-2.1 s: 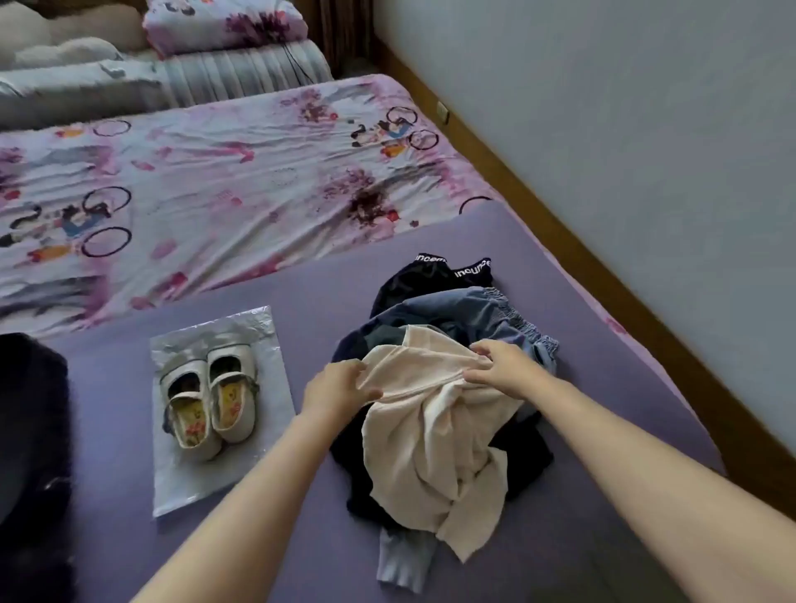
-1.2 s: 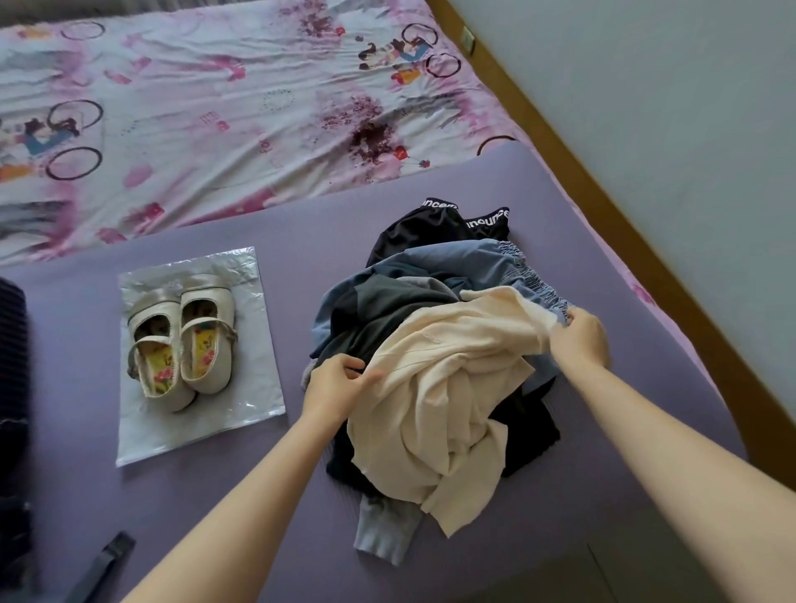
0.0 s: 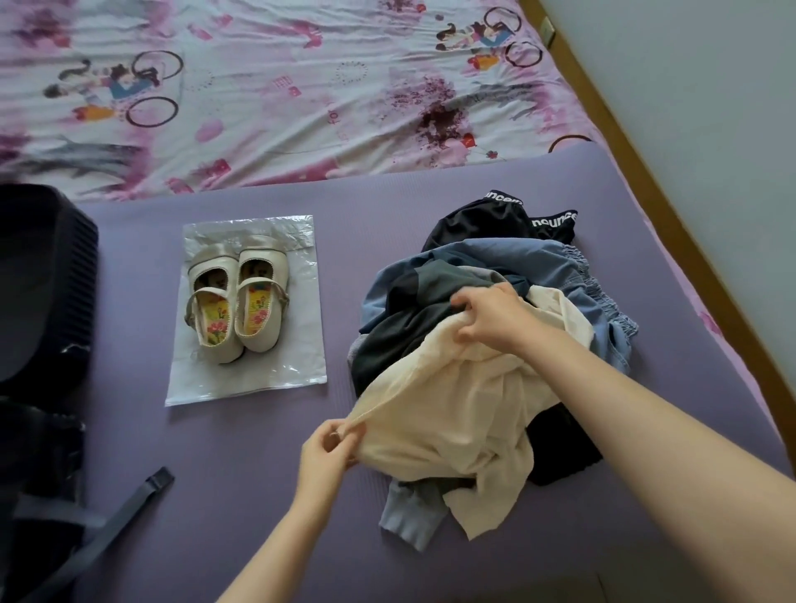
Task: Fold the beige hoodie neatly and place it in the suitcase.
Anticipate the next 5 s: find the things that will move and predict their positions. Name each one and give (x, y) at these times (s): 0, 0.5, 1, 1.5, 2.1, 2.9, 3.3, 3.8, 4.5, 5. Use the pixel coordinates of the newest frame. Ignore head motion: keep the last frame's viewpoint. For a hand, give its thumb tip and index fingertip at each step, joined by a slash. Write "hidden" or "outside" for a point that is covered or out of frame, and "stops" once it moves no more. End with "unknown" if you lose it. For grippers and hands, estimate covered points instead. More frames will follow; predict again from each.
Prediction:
beige hoodie: (460, 404) (305, 469) (269, 409) (263, 403) (274, 407) (264, 406) (267, 402) (264, 401) (252, 415) (237, 423)
left hand: (361, 428)/(362, 436) (131, 476)/(131, 480) (136, 317)/(129, 326) (212, 446)/(189, 431) (209, 454)/(212, 460) (204, 487)/(210, 470) (234, 493)/(231, 489) (227, 497)/(232, 494) (192, 539)/(170, 538) (123, 559)/(127, 553)
right hand: (455, 330)/(449, 305) (295, 435)/(292, 418) (285, 288)/(291, 284) (274, 418)/(275, 397) (246, 498)/(271, 480) (276, 491)/(288, 460) (285, 466)/(283, 471) (297, 505)/(291, 480) (304, 517)/(320, 470) (330, 495)/(324, 486)

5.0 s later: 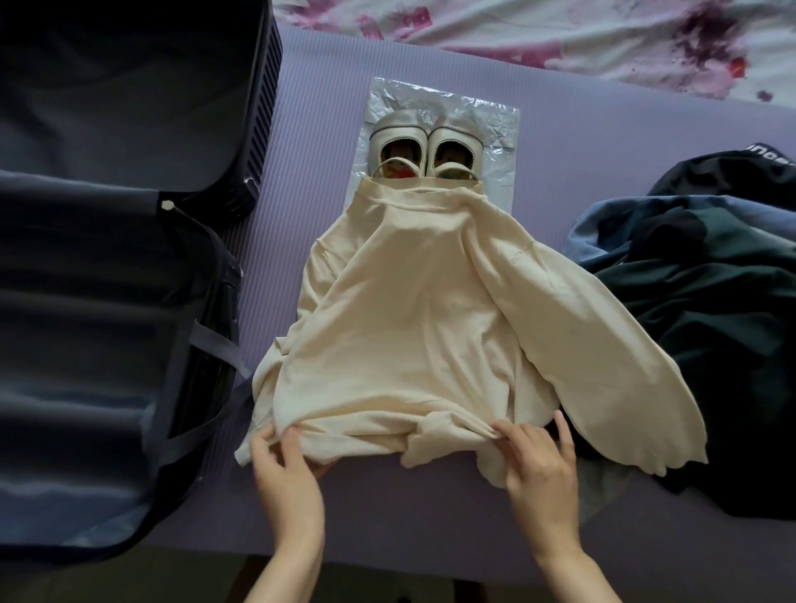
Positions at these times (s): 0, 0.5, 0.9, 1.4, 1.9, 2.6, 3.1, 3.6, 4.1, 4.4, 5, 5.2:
beige hoodie: (417, 326) (416, 339) (415, 345) (412, 367) (411, 370) (420, 373) (423, 372) (424, 370) (401, 353) (401, 347) (415, 358) (411, 355)
left hand: (287, 425)/(288, 420) (323, 474)/(286, 462) (322, 487)/(319, 491) (270, 530)/(251, 525) (290, 510)/(288, 520) (227, 509)/(232, 521) (292, 405)/(296, 388) (306, 314)/(292, 309) (265, 253)/(268, 261) (249, 248)/(236, 194) (360, 357)/(337, 320) (348, 295)/(342, 274)
right hand: (510, 441)/(496, 427) (497, 476)/(518, 440) (525, 473)/(529, 469) (539, 524)/(563, 551) (531, 498)/(552, 488) (589, 462)/(602, 473) (451, 413)/(449, 397) (324, 246)/(308, 222) (301, 183)/(301, 185) (315, 186)/(303, 170) (426, 383)/(442, 348) (457, 320)/(471, 288)

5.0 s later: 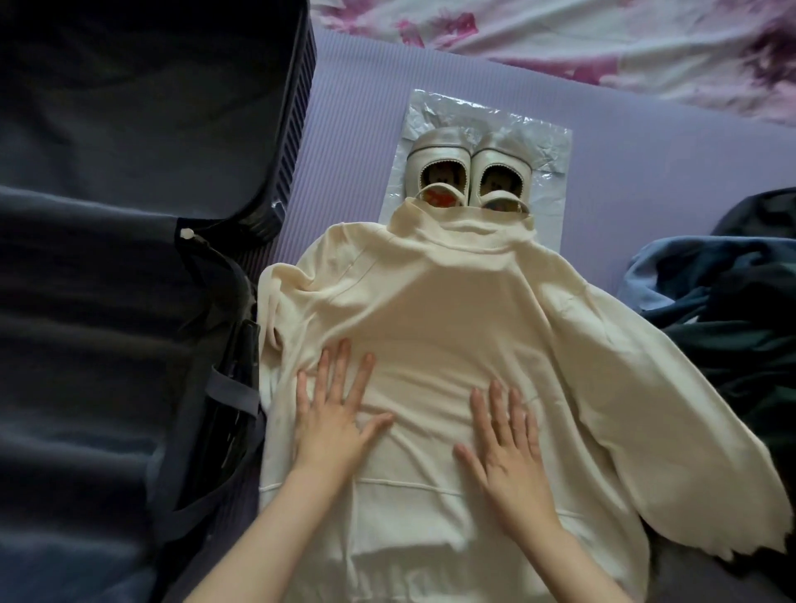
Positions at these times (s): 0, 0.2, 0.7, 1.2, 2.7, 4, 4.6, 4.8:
beige hoodie: (448, 404) (447, 407) (441, 401) (445, 387) (448, 398) (449, 391) stops
left hand: (389, 404)/(363, 357) (382, 340)/(374, 314) (353, 228)/(343, 216) (364, 198)/(350, 189) (333, 320)/(347, 293) (351, 338)/(323, 311) (324, 338)/(318, 293) (369, 331)/(356, 285)
right hand: (461, 437)/(477, 394) (503, 373)/(517, 335) (576, 263)/(585, 269) (604, 262)/(621, 237) (462, 323)/(458, 330) (385, 269)/(388, 247) (341, 239)/(346, 223) (425, 290)/(446, 262)

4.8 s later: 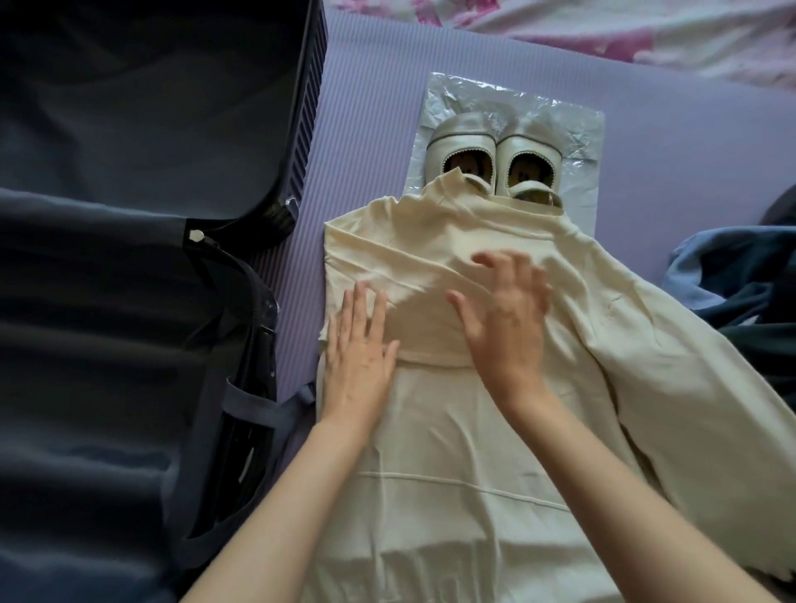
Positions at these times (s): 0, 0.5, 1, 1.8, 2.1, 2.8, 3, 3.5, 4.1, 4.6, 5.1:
beige hoodie: (473, 398) (473, 402) (505, 417) (491, 421) (566, 453) (493, 430) (485, 422) (485, 411) (476, 407) (483, 410) (487, 409)
left hand: (390, 335)/(376, 285) (414, 340)/(384, 283) (520, 347)/(495, 306) (702, 472)/(725, 481) (697, 465)/(729, 486) (501, 379)/(519, 365) (465, 348)/(495, 342) (448, 325)/(471, 317) (443, 290)/(435, 268) (420, 294)/(411, 282) (344, 351)/(314, 343)
right hand: (452, 291)/(475, 260) (546, 287)/(548, 290) (703, 383)/(728, 359) outside outside (587, 331)/(565, 297) (565, 324)/(558, 306) (623, 290)/(621, 292) (549, 372)/(576, 318) (525, 361)/(551, 296) (372, 293)/(375, 279)

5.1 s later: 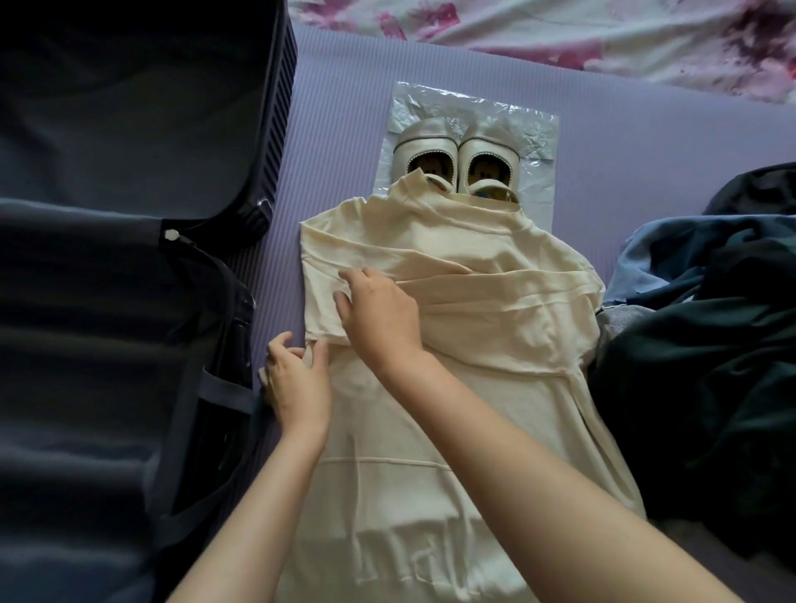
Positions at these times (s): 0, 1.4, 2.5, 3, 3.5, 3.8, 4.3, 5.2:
beige hoodie: (454, 392) (478, 414) (481, 409) (484, 411) (488, 452) (497, 479) (500, 491) (494, 495)
left hand: (318, 343)/(290, 337) (404, 422)/(402, 405) (376, 454)/(370, 451) (390, 455)/(377, 457) (392, 498)/(369, 493) (403, 601)/(385, 601) (374, 558)/(365, 545) (365, 591)/(357, 597)
right hand: (341, 285)/(344, 273) (461, 281)/(487, 245) (431, 396)/(470, 375) (433, 435)/(471, 371) (426, 468)/(476, 412) (446, 470)/(472, 420) (448, 543)/(469, 503) (448, 560)/(472, 524)

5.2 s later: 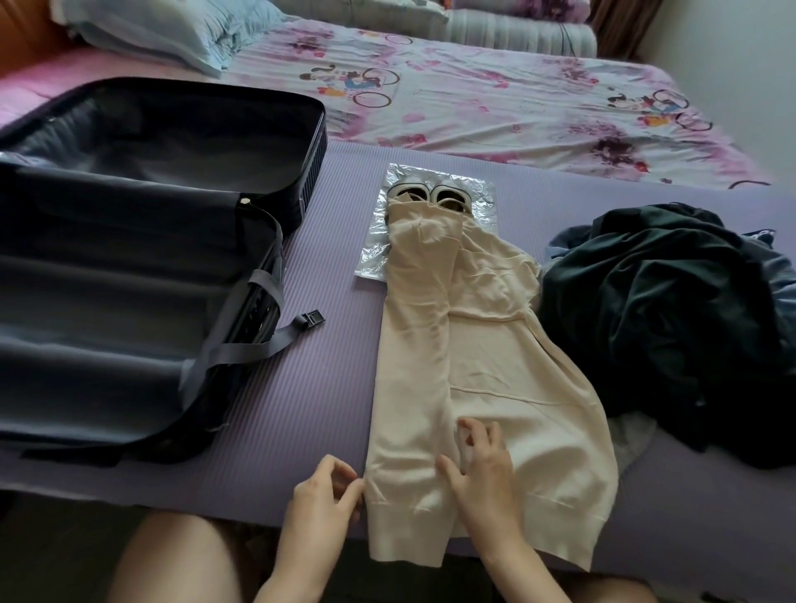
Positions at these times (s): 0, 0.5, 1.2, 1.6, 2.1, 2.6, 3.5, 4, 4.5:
beige hoodie: (470, 370) (463, 361) (470, 362) (477, 367) (455, 361) (461, 356) (442, 364) (439, 369) (438, 373)
left hand: (363, 474)/(356, 475) (388, 337)/(372, 323) (436, 312)/(441, 307) (534, 308)/(528, 304) (534, 314)/(518, 306) (506, 265)/(498, 271) (407, 340)/(405, 339) (409, 451)/(417, 461) (411, 473)/(411, 453)
right hand: (438, 448)/(456, 414) (433, 302)/(454, 300) (538, 364)/(550, 354) (595, 395)/(597, 401) (525, 412)/(530, 405) (510, 402)/(516, 397) (463, 512)/(485, 490) (425, 483)/(422, 484) (473, 495)/(488, 497)

